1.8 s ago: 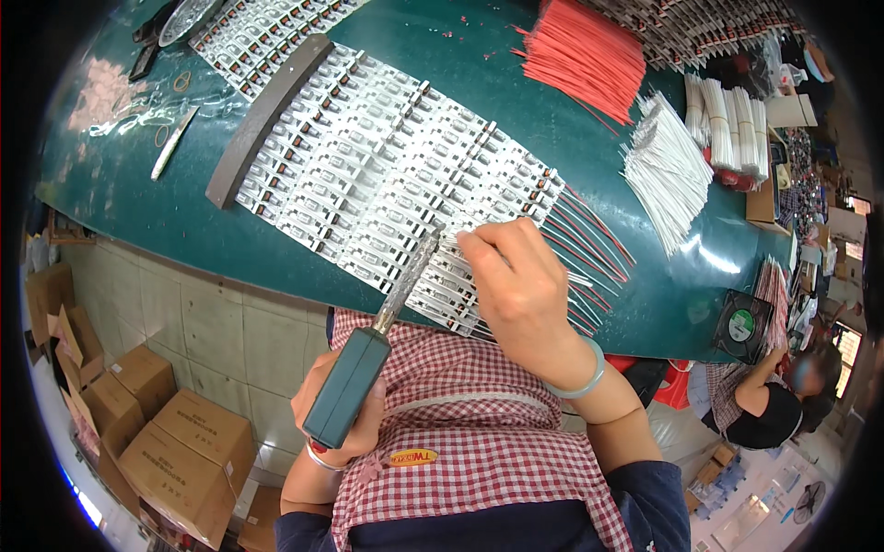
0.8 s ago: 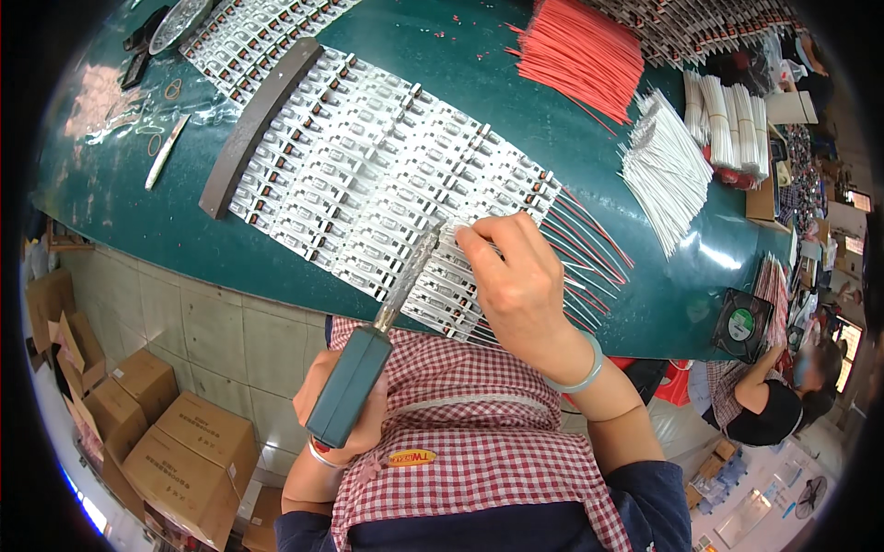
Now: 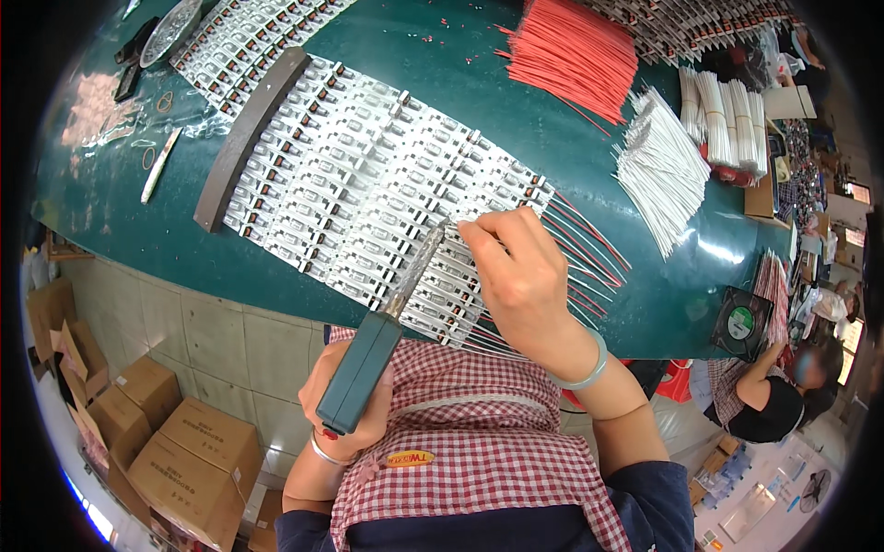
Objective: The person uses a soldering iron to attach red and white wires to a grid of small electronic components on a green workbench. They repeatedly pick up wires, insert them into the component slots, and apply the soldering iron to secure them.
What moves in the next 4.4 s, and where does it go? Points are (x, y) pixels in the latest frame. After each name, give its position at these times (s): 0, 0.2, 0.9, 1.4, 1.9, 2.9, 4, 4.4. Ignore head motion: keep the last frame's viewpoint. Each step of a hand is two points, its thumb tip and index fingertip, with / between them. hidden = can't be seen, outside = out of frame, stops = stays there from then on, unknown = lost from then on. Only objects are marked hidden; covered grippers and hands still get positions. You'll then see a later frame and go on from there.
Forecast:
dark green soldering gun: (370, 348) (372, 346) (366, 346) (380, 334) (363, 347) (358, 343) (343, 334) (341, 335)
left hand: (380, 371)/(374, 355) (383, 368)/(376, 354) (380, 371)/(372, 351) (387, 357)/(384, 341) (377, 370)/(370, 352) (381, 368)/(368, 345) (373, 362)/(352, 330) (376, 368)/(353, 335)
right hand: (480, 260)/(470, 226) (479, 258)/(470, 226) (491, 247)/(481, 215) (485, 246)/(477, 213) (484, 246)/(475, 213) (482, 242)/(474, 212) (638, 194)/(638, 189) (613, 203)/(607, 193)

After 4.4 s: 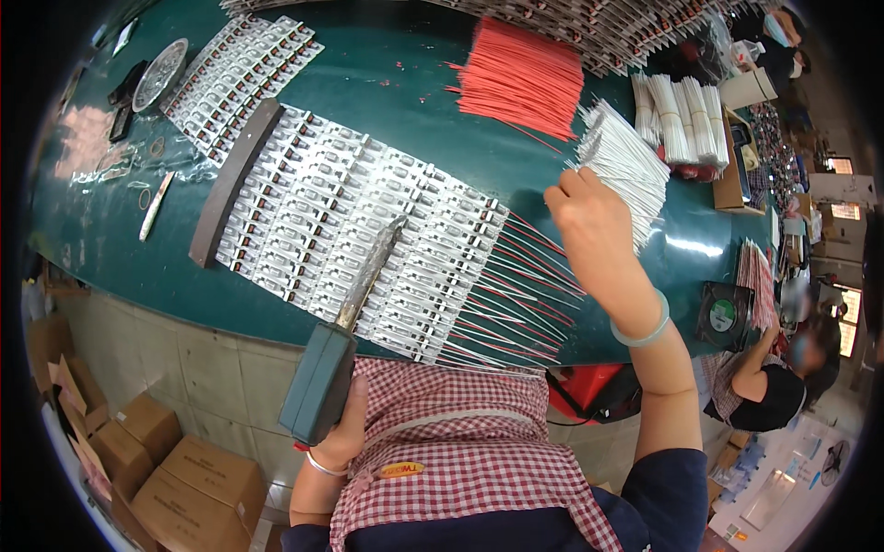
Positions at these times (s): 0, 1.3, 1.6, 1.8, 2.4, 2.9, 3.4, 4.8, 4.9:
dark green soldering gun: (326, 357) (356, 345) (359, 343) (364, 343) (354, 348) (367, 334) (366, 337) (373, 319) (373, 319)
small bunch of white wires: (597, 200) (489, 244) (489, 244) (489, 244) (488, 245) (492, 235) (492, 235) (496, 228) (496, 228)
left hand: (360, 386)/(337, 356) (373, 372)/(361, 354) (374, 372)/(362, 355) (376, 372)/(365, 356) (371, 374)/(359, 356) (379, 365)/(368, 346) (380, 365)/(370, 349) (385, 355)/(374, 338) (385, 355)/(374, 338)
right hand: (570, 215)/(561, 207) (463, 253)/(445, 228) (462, 255)/(445, 229) (461, 255)/(445, 228) (457, 257)/(445, 228) (463, 244)/(448, 214) (461, 247)/(448, 216) (463, 221)/(456, 210) (463, 222)/(455, 210)

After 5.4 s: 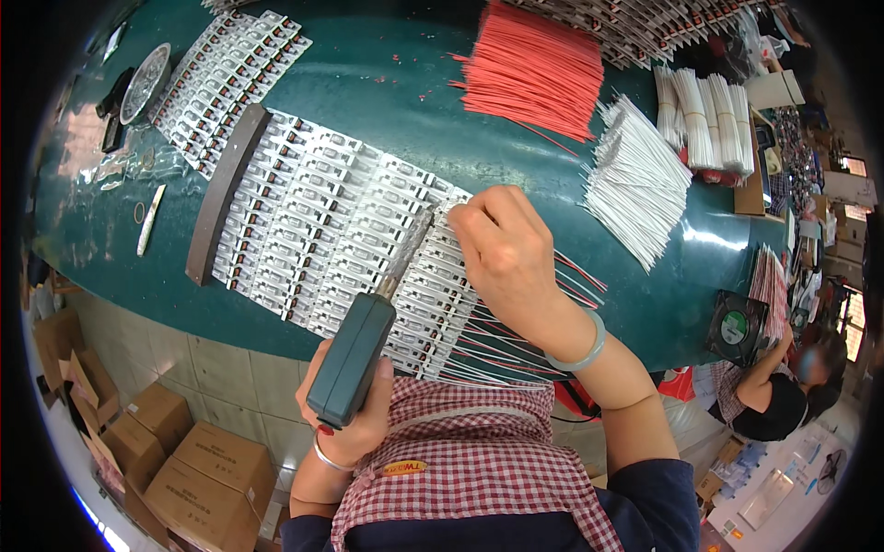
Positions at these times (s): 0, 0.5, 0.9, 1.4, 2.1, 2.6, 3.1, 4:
dark green soldering gun: (363, 334) (357, 335) (160, 304) (69, 163) (177, 309) (253, 310) (339, 318) (355, 320)
thin white wire: hidden hidden hidden hidden (633, 197) (556, 207) (494, 225) (493, 225)
left hand: (381, 365)/(369, 348) (377, 363)/(363, 347) (209, 315)/(172, 295) (92, 166)/(94, 178) (212, 343)/(195, 311) (303, 349)/(264, 295) (364, 352)/(349, 327) (379, 353)/(362, 336)
right hand: (463, 223)/(461, 219) (460, 223)/(460, 218) (470, 226)/(466, 223) (594, 215)/(596, 199) (617, 190)/(621, 182) (529, 199)/(524, 189) (464, 210)/(468, 209) (463, 206)/(467, 203)

